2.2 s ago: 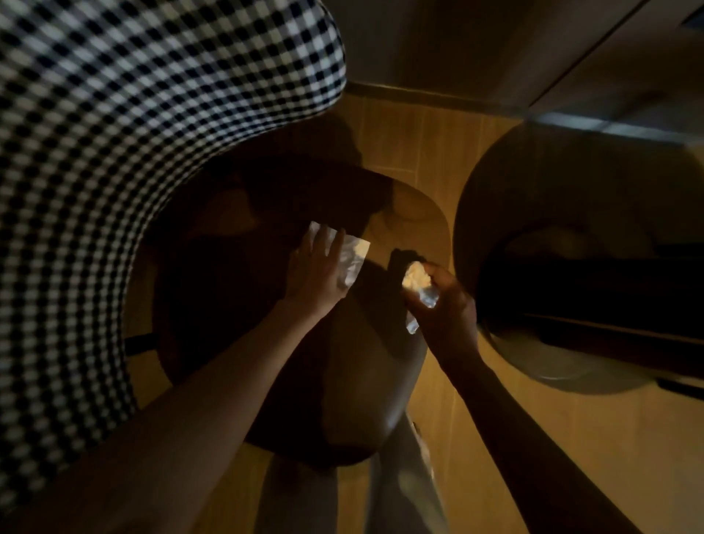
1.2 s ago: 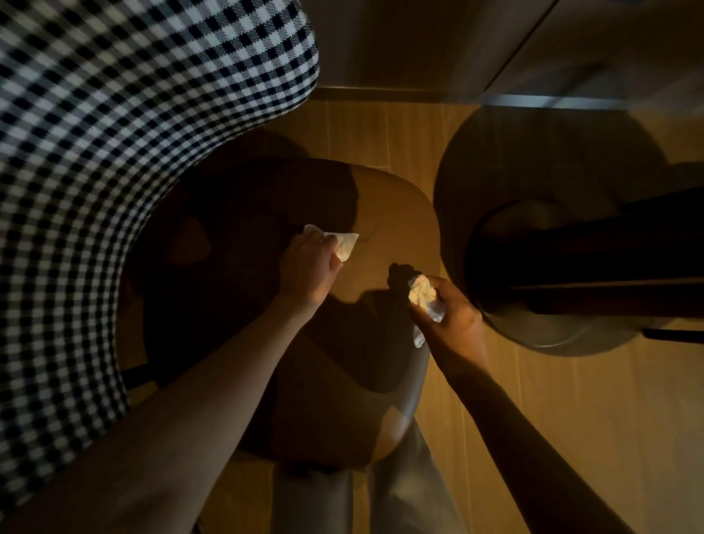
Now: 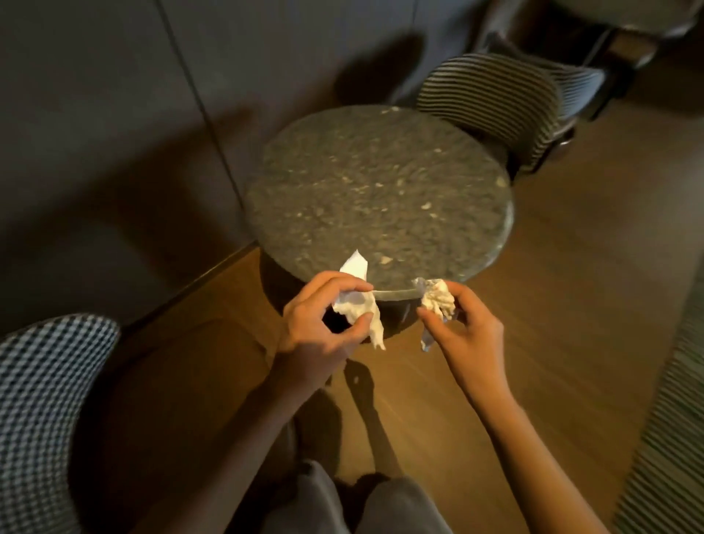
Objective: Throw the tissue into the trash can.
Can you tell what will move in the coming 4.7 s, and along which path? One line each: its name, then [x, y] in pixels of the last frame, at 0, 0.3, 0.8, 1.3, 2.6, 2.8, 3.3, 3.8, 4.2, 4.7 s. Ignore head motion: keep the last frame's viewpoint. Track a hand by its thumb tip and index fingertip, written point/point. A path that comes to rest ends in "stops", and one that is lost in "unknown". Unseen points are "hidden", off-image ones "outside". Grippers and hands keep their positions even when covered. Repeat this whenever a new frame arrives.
flat white tissue: [359, 299] [645, 294] outside outside outside outside outside outside outside outside
crumpled tissue wad: [436, 301] [703, 314] outside outside outside outside outside outside outside outside
left hand: [370, 312]/[368, 292] [639, 310]/[656, 283] outside outside outside outside outside outside outside outside
right hand: [421, 313]/[427, 287] [676, 321]/[698, 294] outside outside outside outside outside outside outside outside

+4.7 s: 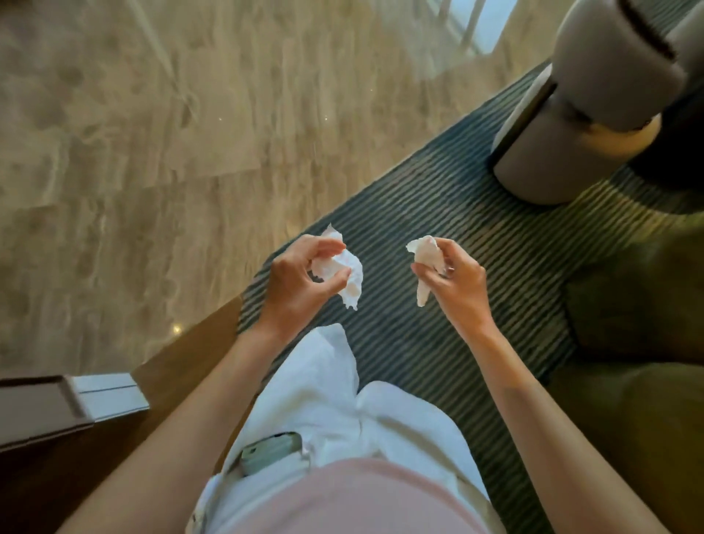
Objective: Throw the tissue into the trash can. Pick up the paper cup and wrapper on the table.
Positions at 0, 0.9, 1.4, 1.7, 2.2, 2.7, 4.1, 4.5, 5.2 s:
flat white tissue: [341, 268] outside outside outside outside outside hidden hidden hidden
crumpled tissue wad: [428, 260] outside outside outside outside outside hidden hidden hidden
left hand: [347, 270]/[340, 247] outside outside outside outside outside outside outside outside
right hand: [415, 265]/[421, 247] outside outside outside outside outside outside outside outside

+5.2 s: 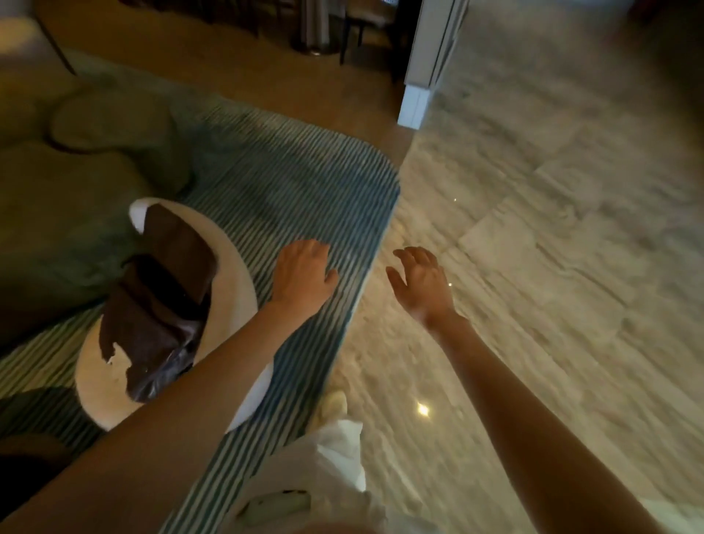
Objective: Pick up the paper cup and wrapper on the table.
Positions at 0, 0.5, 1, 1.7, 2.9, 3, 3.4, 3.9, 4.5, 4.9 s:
left hand: [332, 269]/[322, 250] [352, 120]/[343, 112] [313, 38]/[300, 28] outside outside outside outside outside outside outside
right hand: [390, 268]/[397, 253] [391, 117]/[395, 112] [348, 27]/[348, 24] outside outside outside outside outside outside outside

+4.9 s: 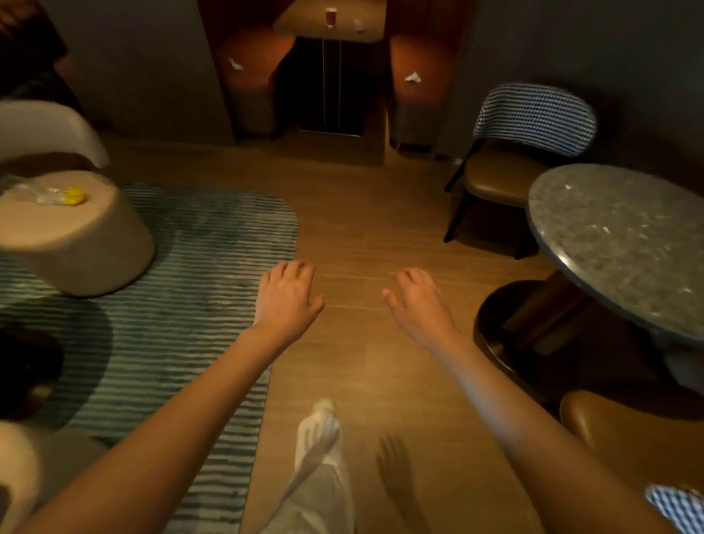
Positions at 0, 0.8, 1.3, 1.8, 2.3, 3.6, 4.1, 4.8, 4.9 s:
red paper cup: [330, 18] [330, 18] [330, 18] [330, 18] [330, 18] [330, 18] [335, 10] [368, 23] [368, 22]
left hand: [322, 296]/[311, 266] [338, 98]/[331, 88] [346, 63]/[341, 56] [356, 34]/[353, 27] [357, 18]/[352, 13] [313, 18]/[309, 17] [316, 15]/[313, 14] [358, 29]/[366, 24] [359, 30]/[368, 24]
right hand: [386, 288]/[391, 273] [378, 95]/[381, 95] [380, 59]/[381, 58] [384, 33]/[385, 34] [383, 12]/[383, 12] [331, 20]/[335, 18] [332, 15]/[338, 12] [361, 28]/[371, 25] [360, 27]/[371, 23]

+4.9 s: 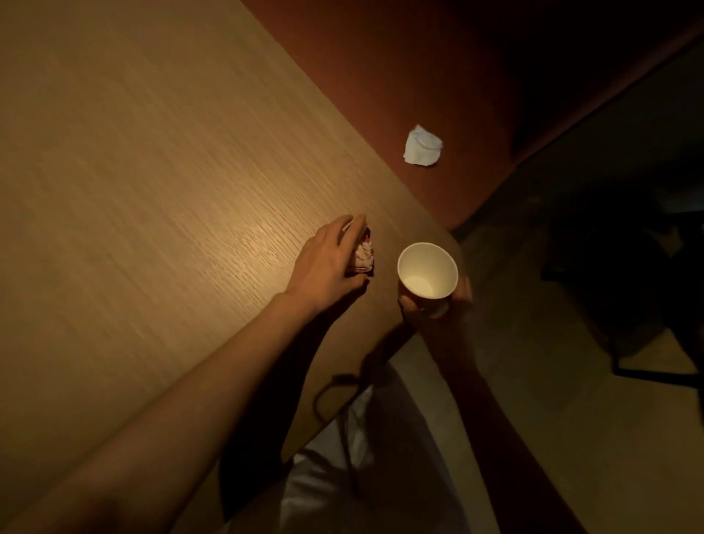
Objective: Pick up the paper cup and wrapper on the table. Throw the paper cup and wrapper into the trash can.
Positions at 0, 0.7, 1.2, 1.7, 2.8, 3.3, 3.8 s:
red paper cup: [427, 275] [575, 285] outside outside outside outside outside
crumpled red and white wrapper: [362, 253] [501, 250] outside outside outside outside outside
left hand: [366, 278]/[360, 215] [501, 268]/[512, 219] outside outside outside outside outside
right hand: [400, 301]/[438, 267] [530, 305]/[583, 279] outside outside outside outside outside

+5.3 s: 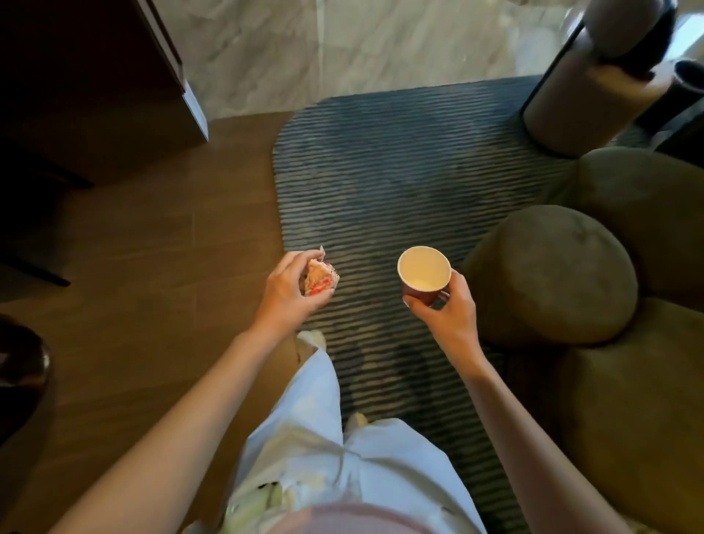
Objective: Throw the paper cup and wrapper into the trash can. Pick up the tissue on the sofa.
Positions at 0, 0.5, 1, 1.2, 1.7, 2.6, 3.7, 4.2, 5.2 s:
red paper cup: [424, 273] [440, 70] outside outside outside outside outside outside hidden
crumpled red and white wrapper: [320, 276] [360, 62] outside outside outside outside outside outside hidden
left hand: [333, 291]/[325, 256] [366, 64]/[366, 37] outside outside outside outside outside outside outside
right hand: [406, 300]/[431, 264] [423, 87]/[448, 67] outside outside outside outside outside outside outside

